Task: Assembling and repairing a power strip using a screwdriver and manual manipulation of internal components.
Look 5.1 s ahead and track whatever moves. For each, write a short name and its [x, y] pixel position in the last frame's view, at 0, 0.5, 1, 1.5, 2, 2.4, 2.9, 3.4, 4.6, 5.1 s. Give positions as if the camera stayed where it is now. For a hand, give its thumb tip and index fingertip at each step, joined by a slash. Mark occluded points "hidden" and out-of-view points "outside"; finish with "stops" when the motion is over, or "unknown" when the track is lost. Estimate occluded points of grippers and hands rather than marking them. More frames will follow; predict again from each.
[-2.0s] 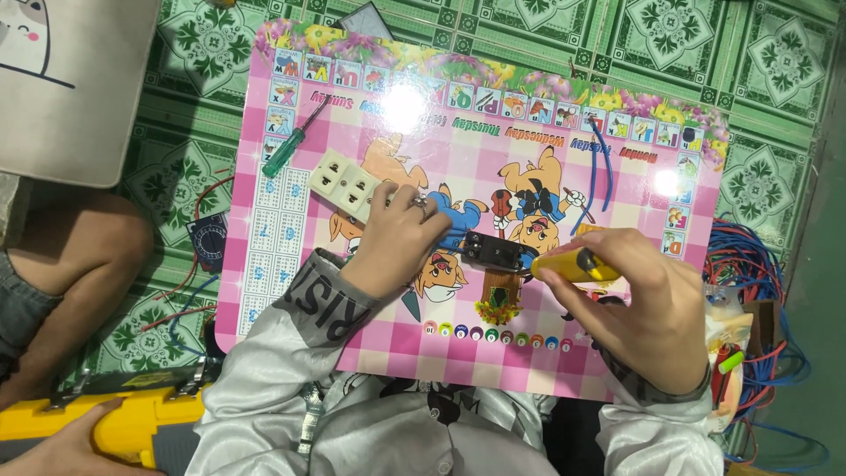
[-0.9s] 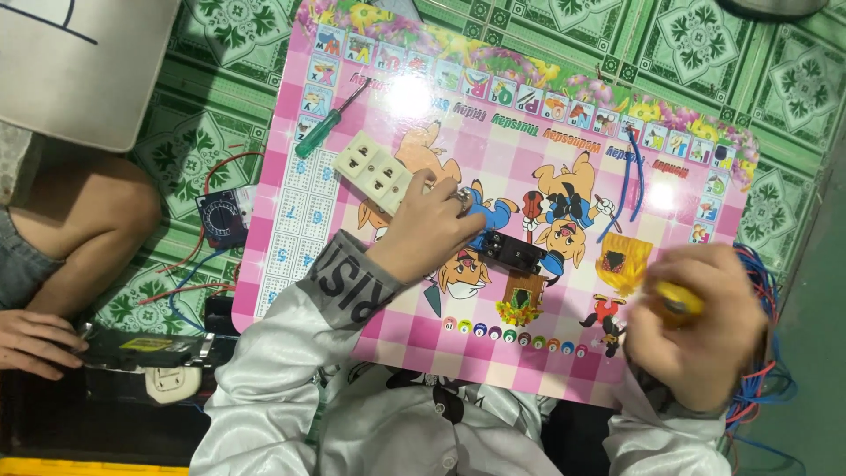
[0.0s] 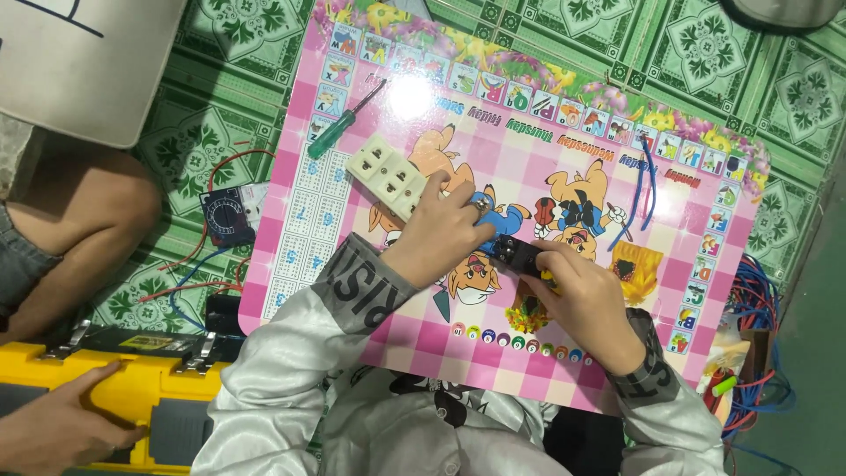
yellow and red screwdriver: [547, 275] [545, 277] [543, 276] [757, 337] [621, 258] [607, 264] [605, 265] [573, 257] [595, 269] [593, 279]
left hand: [485, 229]/[486, 231] [495, 231]/[486, 228] [489, 236]/[485, 234] [504, 281]/[513, 220] [504, 269]/[497, 233] [504, 267]/[497, 232] [504, 267]/[497, 232] [497, 261]/[498, 230] [501, 273]/[496, 231] [501, 272]/[497, 231]
right hand: [531, 277]/[540, 266] [527, 276]/[535, 267] [525, 275]/[533, 265] outside/[843, 349] [639, 255]/[645, 271] [624, 277]/[616, 305] [624, 286]/[615, 313] [588, 285]/[571, 253] [583, 307]/[644, 253] [620, 322]/[615, 310]

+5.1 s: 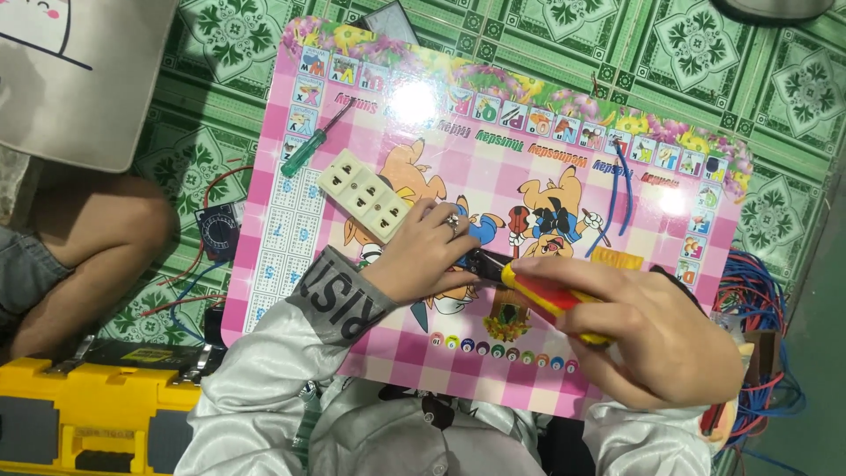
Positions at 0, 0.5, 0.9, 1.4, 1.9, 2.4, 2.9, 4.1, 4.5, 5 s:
yellow and red screwdriver: [549, 294] [551, 292] [555, 287] [549, 292] [562, 274] [559, 289] [560, 294] [547, 283] [551, 293] [545, 265]
right hand: [575, 336]/[569, 325] [560, 320]/[532, 280] [574, 316]/[540, 278] [566, 335]/[558, 305] [546, 326]/[574, 258] [581, 323]/[571, 272] [585, 331]/[561, 295] [590, 334]/[552, 299] [601, 350]/[558, 281] [554, 340]/[565, 251]

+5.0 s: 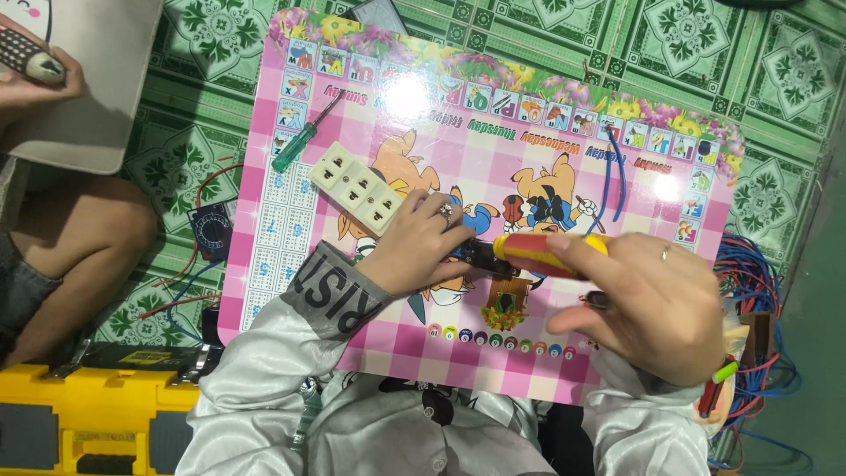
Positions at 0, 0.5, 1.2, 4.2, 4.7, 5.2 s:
yellow and red screwdriver: [542, 253] [532, 277] [531, 265] hidden hidden hidden
small green screwdriver: [300, 140] [300, 140] [300, 140] [300, 140] [363, 98] [387, 114]
black circuit breaker: [482, 255] [479, 253] [475, 255] [481, 239] [479, 237] [485, 245]
left hand: [476, 267]/[469, 233] [477, 267]/[469, 233] [485, 271]/[468, 232] [472, 263]/[462, 216] [361, 103]/[364, 97] [483, 274]/[495, 214]
right hand: [553, 327]/[562, 238] [546, 318]/[550, 276] [497, 285]/[530, 256] unknown

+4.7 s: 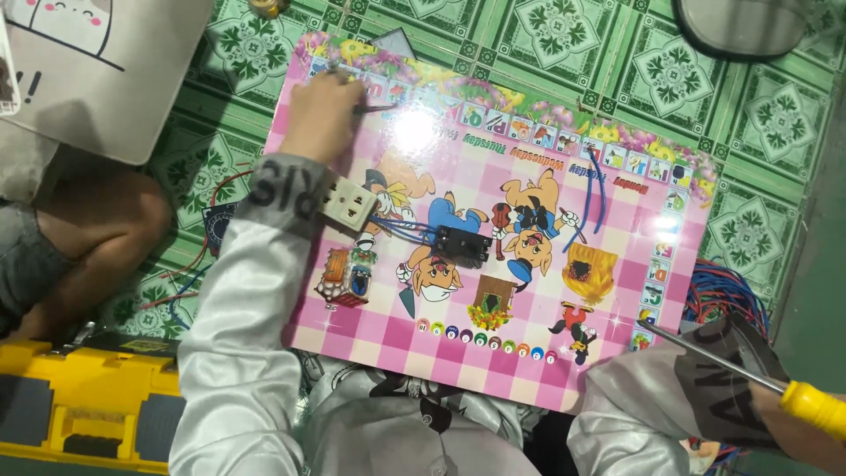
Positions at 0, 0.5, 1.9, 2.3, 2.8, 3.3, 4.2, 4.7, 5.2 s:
small green screwdriver: [360, 110] [382, 125] stops
short blue wire pieces: [594, 192] [594, 192] [593, 196] [596, 203] [575, 207] [562, 219] [487, 279] [175, 134] hidden
black circuit breaker: [461, 246] [465, 253] [430, 202] [430, 202] [430, 202] [430, 202] hidden hidden hidden
white and black power strip: hidden hidden [286, 289] [290, 281] [361, 233] [396, 218] [386, 233] stops
white socket plate with exposed terminals: hidden hidden [377, 316] [383, 343] stops
left hand: [360, 117]/[363, 111] [460, 276]/[472, 220] [455, 380]/[462, 345] [307, 300]/[274, 253] [436, 284]/[429, 217] [438, 228]/[437, 197] [469, 275]/[473, 260] [159, 127]/[171, 117] unknown

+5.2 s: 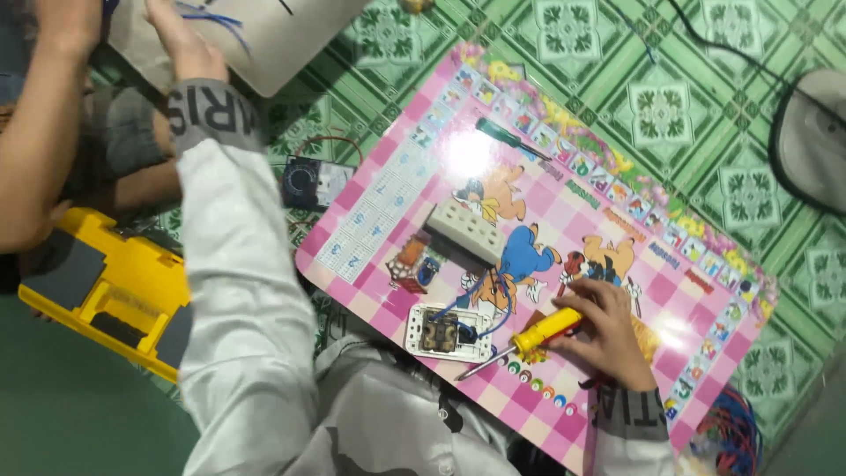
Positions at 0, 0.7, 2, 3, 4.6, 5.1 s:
yellow and red screwdriver: [537, 336] [613, 324] [660, 330] [657, 328] outside outside
white and black power strip: [465, 234] [465, 234] [504, 186] [480, 220] stops
white socket plate with exposed terminals: [449, 333] [479, 318] [547, 280] [554, 270] [554, 261] [576, 279]
right hand: [550, 347]/[554, 303] [640, 306]/[645, 315] [728, 305]/[719, 317] [725, 308]/[721, 316] outside unknown

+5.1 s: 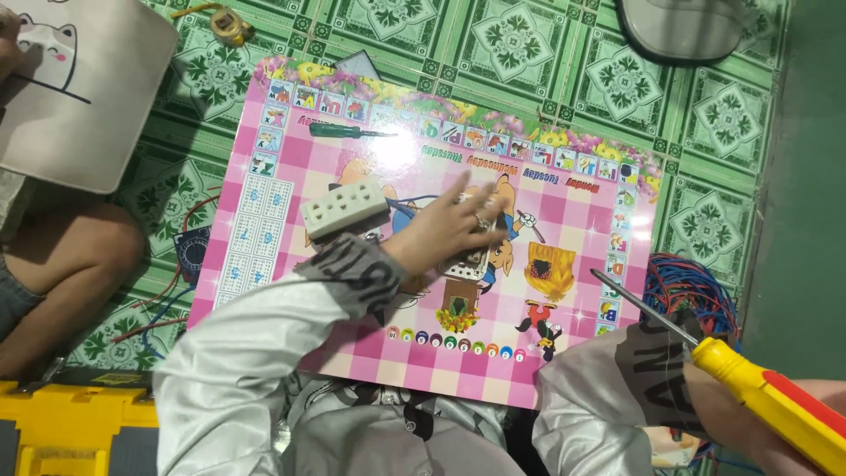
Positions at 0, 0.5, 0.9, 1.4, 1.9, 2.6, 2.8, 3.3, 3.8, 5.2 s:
yellow and red screwdriver: [741, 385] [743, 380] [586, 280] [554, 257] [552, 227] [549, 229] [597, 239] [569, 247] [563, 249] [521, 238]
white socket plate with exposed terminals: [473, 241] [466, 246] [460, 245] [454, 243] [465, 248] [449, 240] [455, 245] [449, 246] stops
left hand: [429, 253]/[500, 239] [453, 273]/[440, 236] [459, 268]/[464, 225] [459, 263]/[473, 232] [468, 268]/[464, 231] [454, 259]/[462, 226] [456, 257]/[461, 229] [454, 256]/[455, 233] [455, 256]/[449, 236] [456, 255]/[448, 236]

